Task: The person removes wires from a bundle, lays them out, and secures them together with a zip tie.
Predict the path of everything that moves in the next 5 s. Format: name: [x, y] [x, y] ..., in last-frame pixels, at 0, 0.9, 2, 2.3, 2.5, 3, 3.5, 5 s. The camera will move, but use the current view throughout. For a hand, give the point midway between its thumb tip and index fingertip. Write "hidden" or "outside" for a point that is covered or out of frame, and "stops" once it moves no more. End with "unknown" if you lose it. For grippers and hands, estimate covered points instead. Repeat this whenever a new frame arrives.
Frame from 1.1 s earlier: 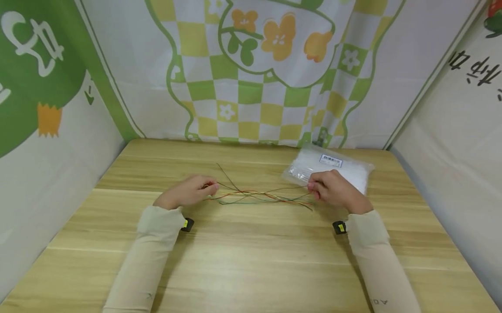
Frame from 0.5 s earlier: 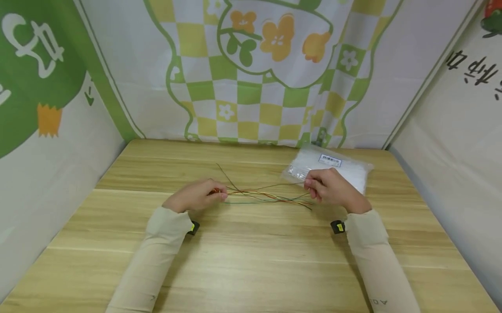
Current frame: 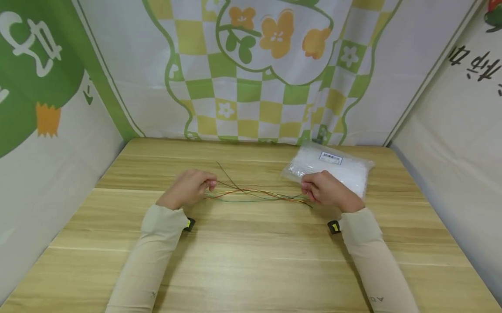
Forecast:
left hand: [208, 187] [207, 189] [211, 189] [216, 191] [220, 193] [233, 200] [241, 206] [241, 199]
right hand: [296, 189] [293, 194] [291, 195] [281, 196] [276, 198] [267, 204] [254, 207] [276, 191]

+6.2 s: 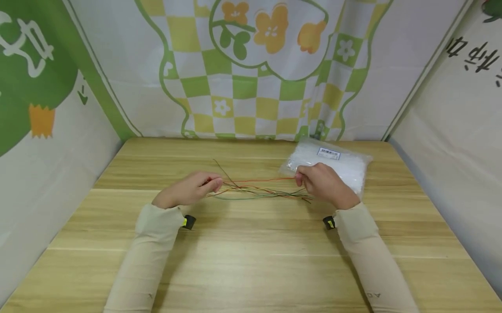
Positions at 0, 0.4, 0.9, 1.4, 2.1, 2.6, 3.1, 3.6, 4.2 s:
thin orange wire: [260, 179] [259, 179] [258, 176] [260, 184] [260, 180] [254, 179] [254, 185] stops
left hand: [212, 188] [207, 187] [203, 177] [218, 192] [211, 184] [205, 177] [206, 186] stops
right hand: [289, 179] [295, 178] [300, 177] [291, 182] [296, 181] [290, 182] [288, 187] [287, 191] [291, 190]

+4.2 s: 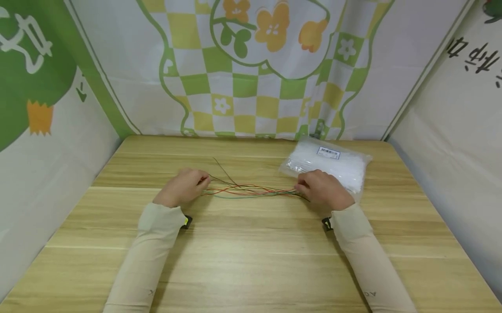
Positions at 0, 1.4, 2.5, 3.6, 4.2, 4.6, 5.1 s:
thin orange wire: hidden hidden [252, 197] [264, 188] [260, 189] stops
left hand: [203, 184] [242, 200] [248, 201] [241, 195] [236, 195] [232, 196] [228, 200]
right hand: [290, 189] [248, 198] [248, 196] [271, 186] stops

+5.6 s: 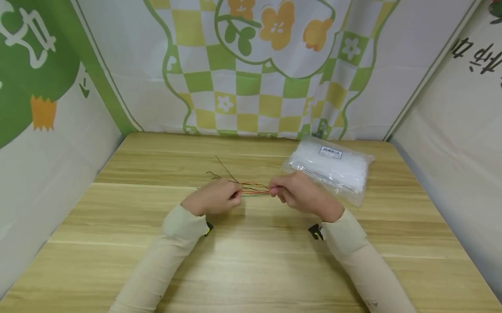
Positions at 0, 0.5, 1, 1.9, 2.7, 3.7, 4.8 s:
thin orange wire: [256, 184] [265, 182] [267, 183] [270, 186] [260, 178] [271, 186] [268, 180]
left hand: [229, 196] [236, 189] [240, 188] [239, 196] [233, 175] [242, 197] [231, 185]
right hand: [266, 192] [279, 181] [281, 181] [286, 182] [275, 186] [285, 181] [293, 175]

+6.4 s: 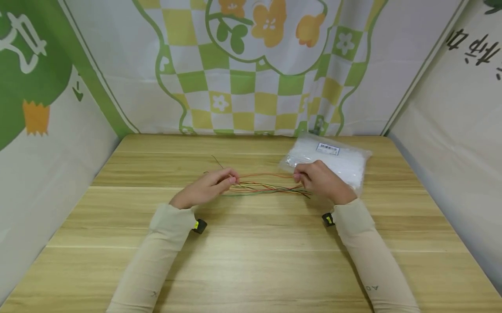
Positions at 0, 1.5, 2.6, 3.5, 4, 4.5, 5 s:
thin orange wire: [265, 175] [272, 184] [266, 179] [272, 178] [259, 180] [256, 181] [253, 184]
left hand: [230, 180] [230, 196] [215, 187] [235, 197] [213, 182] [207, 184] [206, 178]
right hand: [289, 177] [297, 176] [304, 173] [302, 171] [294, 180] [289, 182] [286, 187]

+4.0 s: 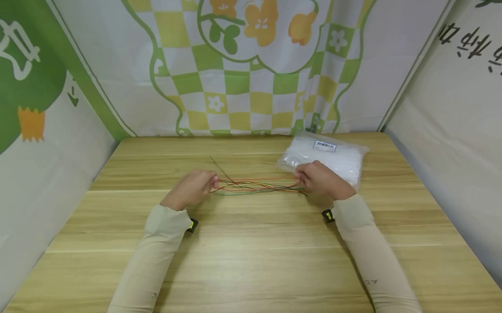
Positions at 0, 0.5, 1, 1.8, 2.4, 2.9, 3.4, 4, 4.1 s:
thin yellow wire: hidden hidden hidden [226, 187] [244, 191] [251, 191] [237, 185] [256, 189] [254, 186]
left hand: [210, 183] [204, 185] [204, 179] [231, 189] [245, 193] [251, 193] [230, 185] [247, 194] [245, 193]
right hand: [291, 178] [286, 180] [284, 186] [268, 187] [249, 205] [248, 204] [265, 188] [247, 196] [246, 194]

